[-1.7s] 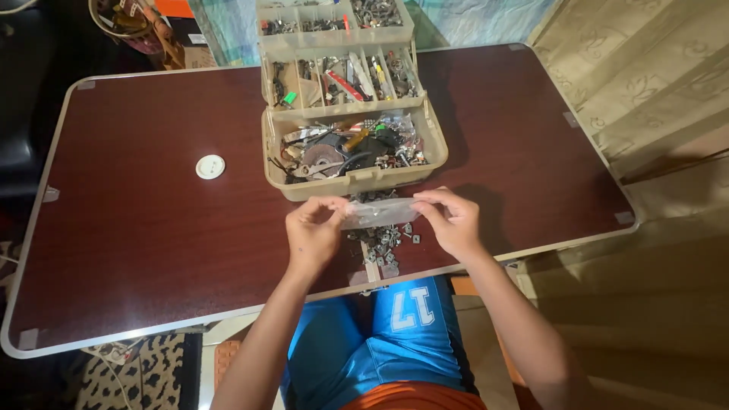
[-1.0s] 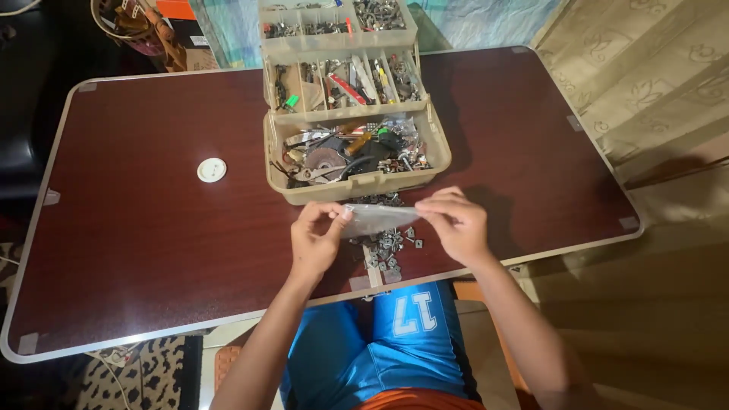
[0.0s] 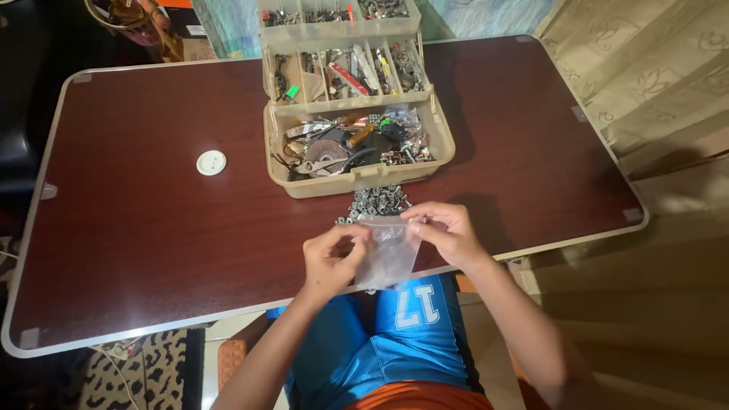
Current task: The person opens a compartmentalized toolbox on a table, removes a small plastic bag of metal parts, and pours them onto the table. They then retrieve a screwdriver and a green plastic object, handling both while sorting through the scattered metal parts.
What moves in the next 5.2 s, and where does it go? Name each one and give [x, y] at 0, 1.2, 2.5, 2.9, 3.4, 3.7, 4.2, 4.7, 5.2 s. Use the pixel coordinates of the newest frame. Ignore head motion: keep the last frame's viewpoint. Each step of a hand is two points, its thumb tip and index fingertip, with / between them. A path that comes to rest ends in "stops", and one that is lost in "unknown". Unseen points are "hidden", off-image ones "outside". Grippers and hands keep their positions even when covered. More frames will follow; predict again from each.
small clear plastic bag: [386, 251] [407, 119] [408, 130] stops
round grinding discs: [326, 157] [326, 157] [312, 158] [306, 141] [449, 127] [499, 179] [482, 194] [476, 189] [476, 189]
yellow-handled screwdriver: [369, 129] [369, 129] [369, 129] [369, 129] [369, 129] [369, 129] [369, 129] [369, 129] [350, 145]
left hand: [367, 236]/[370, 233] [342, 220]/[346, 213] [353, 233]/[356, 233] [347, 233]/[352, 232] [305, 217]/[313, 215] [305, 216]/[294, 196] [315, 214]/[286, 186] [308, 215]/[274, 187] [307, 215]/[279, 188]
right hand: [412, 227]/[404, 214] [427, 128]/[419, 132] [321, 155]/[325, 140] [314, 144]/[311, 128] [459, 134]/[480, 108] [509, 180]/[529, 170] [497, 184]/[505, 177] [487, 165]/[478, 117] [369, 131]/[369, 136]

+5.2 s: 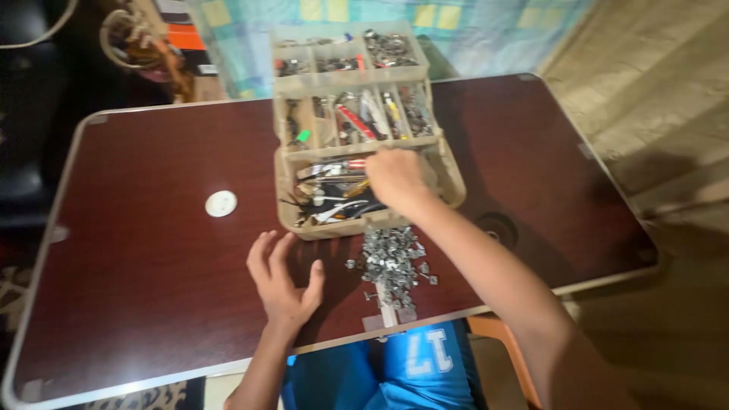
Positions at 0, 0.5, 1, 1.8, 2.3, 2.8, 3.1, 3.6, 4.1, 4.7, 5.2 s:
yellow-handled screwdriver: [360, 188] [370, 156] [456, 246] [452, 243] [453, 247] [455, 254] [457, 263] stops
hex key set in green and black holder: [342, 178] [342, 178] [342, 178] [342, 178] [342, 178] [350, 173] [360, 158] [363, 192] [381, 252] [394, 263] [388, 263]
left hand: [318, 261]/[291, 235] [316, 259]/[296, 239] [314, 256]/[301, 241] [324, 264]/[310, 278] [327, 265]/[316, 268] [329, 264]/[319, 274] [330, 263]/[319, 277] [332, 267]/[327, 269] [390, 304]/[370, 250] [374, 294]/[382, 269] [369, 289]/[368, 266]
right hand: [378, 172]/[378, 175] [404, 143]/[391, 142] [471, 254]/[465, 257] [457, 254]/[462, 244] [362, 187]/[364, 180] [354, 179]/[360, 175] [355, 162]/[360, 160] [377, 203]/[358, 198] [394, 278]/[386, 276] [411, 273]/[428, 221] [408, 271]/[424, 235]

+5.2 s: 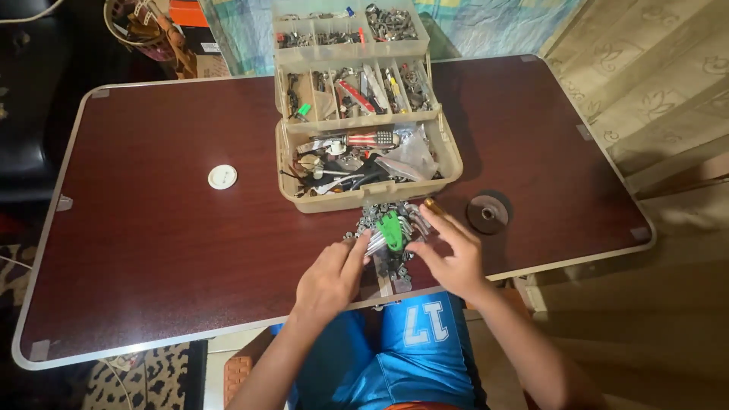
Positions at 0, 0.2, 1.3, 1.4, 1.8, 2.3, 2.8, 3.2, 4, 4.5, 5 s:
hex key set in green and black holder: [385, 235] [383, 239] [408, 260] [400, 253] [395, 246] [398, 242] [411, 254] [381, 261] [367, 250] stops
left hand: [366, 258]/[366, 237] [364, 259]/[365, 241] [388, 266]/[369, 291] [385, 260]/[364, 285] [365, 266]/[387, 257] [365, 274]/[391, 260] [391, 320]/[390, 285] [367, 261]/[376, 239] [371, 262]/[380, 264] [375, 264]/[385, 266] [379, 268]/[381, 272]
right hand: [405, 243]/[421, 207] [425, 231]/[424, 210] [425, 236]/[429, 204] [424, 229]/[436, 197] [421, 260]/[416, 248] [426, 244]/[413, 239] [437, 234]/[424, 228] [403, 241]/[393, 236] [392, 258]/[395, 238] [397, 261]/[401, 242] [396, 260]/[399, 226]

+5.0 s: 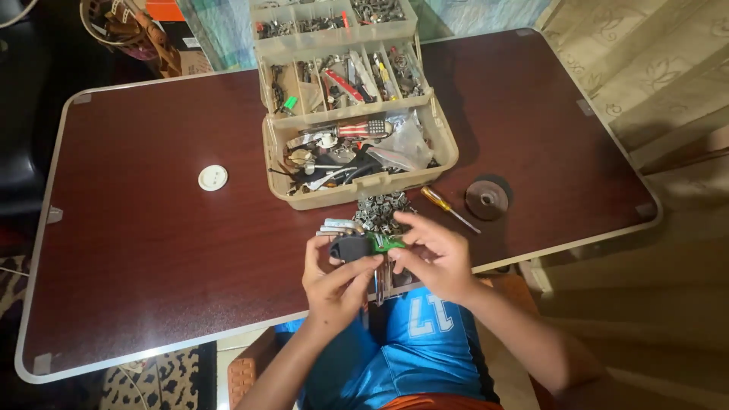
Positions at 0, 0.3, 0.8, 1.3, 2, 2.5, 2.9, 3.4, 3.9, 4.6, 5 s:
hex key set in green and black holder: [367, 246] [361, 247] [361, 248] [378, 267] [371, 264] [364, 258] [357, 257] [364, 259] [365, 261] [377, 268] [350, 252]
thin small hex key: hidden hidden hidden hidden hidden hidden hidden hidden [388, 264] [400, 245] [447, 208]
left hand: [375, 262]/[377, 266] [370, 258]/[377, 260] [372, 257]/[385, 252] [396, 296]/[387, 231] [390, 288]/[381, 244] [384, 282]/[376, 240] [381, 275]/[367, 235] [385, 281]/[371, 237] [392, 280]/[376, 243] [402, 293]/[385, 252] [385, 291]/[371, 246]
right hand: [392, 253]/[394, 218] [388, 250]/[391, 232] [393, 246]/[387, 241] [405, 268]/[393, 272] [395, 261]/[397, 269] [389, 267]/[394, 269] [380, 267]/[379, 260] [393, 260]/[381, 258] [394, 259]/[392, 266] [420, 223]/[413, 232] [480, 180]/[474, 190]

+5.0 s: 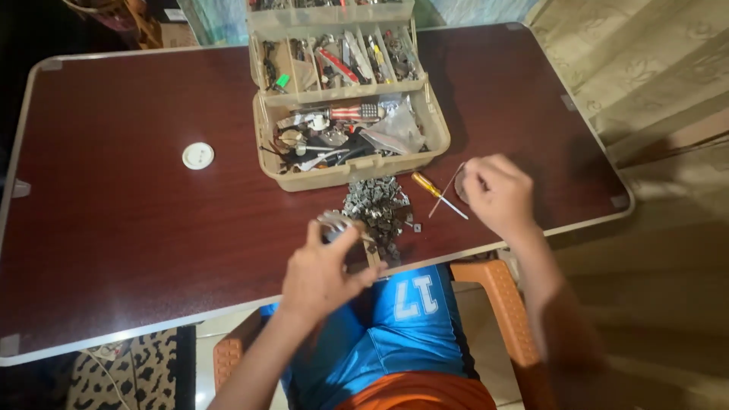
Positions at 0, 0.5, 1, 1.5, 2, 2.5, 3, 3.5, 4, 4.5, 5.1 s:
hex key set in green and black holder: [344, 233] [318, 224] [338, 226] [337, 229] [350, 239] [352, 243] [348, 247] [349, 247] [348, 242] [353, 246] [355, 245]
thin small hex key: [445, 190] [428, 222] [417, 215] stops
left hand: [378, 273]/[366, 229] [359, 246]/[340, 213] [358, 237]/[351, 206] [358, 233]/[352, 200] [355, 233]/[346, 203] [363, 237]/[348, 211] [378, 248]/[342, 222] [378, 250]/[341, 217] [370, 242]/[356, 219] [369, 246]/[358, 221] [360, 249]/[358, 219]
right hand: [474, 167]/[468, 177] [427, 196]/[425, 197] [365, 235]/[358, 231] [369, 244]/[359, 235] [374, 251]/[367, 240] [376, 247]/[369, 238] [377, 244]/[368, 245] [378, 247]/[365, 248] [378, 248]/[373, 248] [381, 252]/[379, 249] [383, 239]/[376, 236]

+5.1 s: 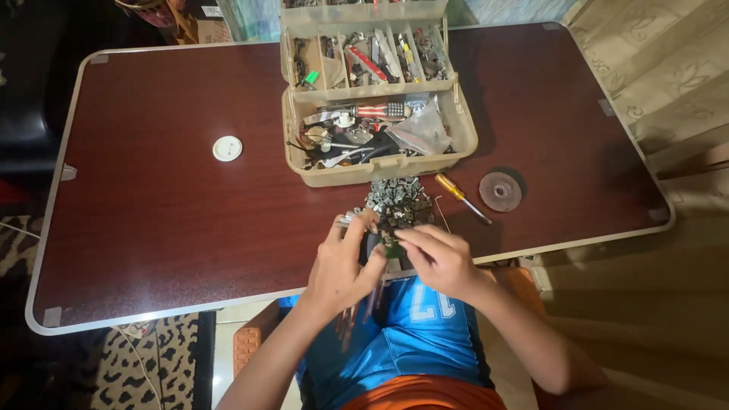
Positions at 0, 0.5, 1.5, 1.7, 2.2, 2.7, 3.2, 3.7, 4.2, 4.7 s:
hex key set in green and black holder: [375, 244] [378, 249] [388, 250] [389, 251] [394, 254] [387, 258] [378, 253] [374, 252] [372, 252] [367, 244]
longer silver hex key: hidden hidden hidden [408, 245] [425, 228] [442, 197] [474, 198] [468, 215] [463, 231] [434, 192]
left hand: [380, 248]/[379, 217] [393, 258]/[393, 225] [402, 265]/[408, 227] [400, 265]/[405, 230] [406, 267]/[411, 233] [400, 268]/[409, 235] [391, 262]/[403, 229] [381, 259]/[395, 230] [380, 256]/[396, 234] [380, 251]/[389, 223]
right hand: [404, 239]/[397, 236] [402, 254]/[392, 244] [415, 254]/[407, 255] [421, 239]/[411, 239] [455, 207]/[442, 203] [493, 168]/[475, 160] [496, 152]/[481, 154] [429, 180]/[429, 185] [425, 187]/[417, 176] [409, 225]/[413, 243]

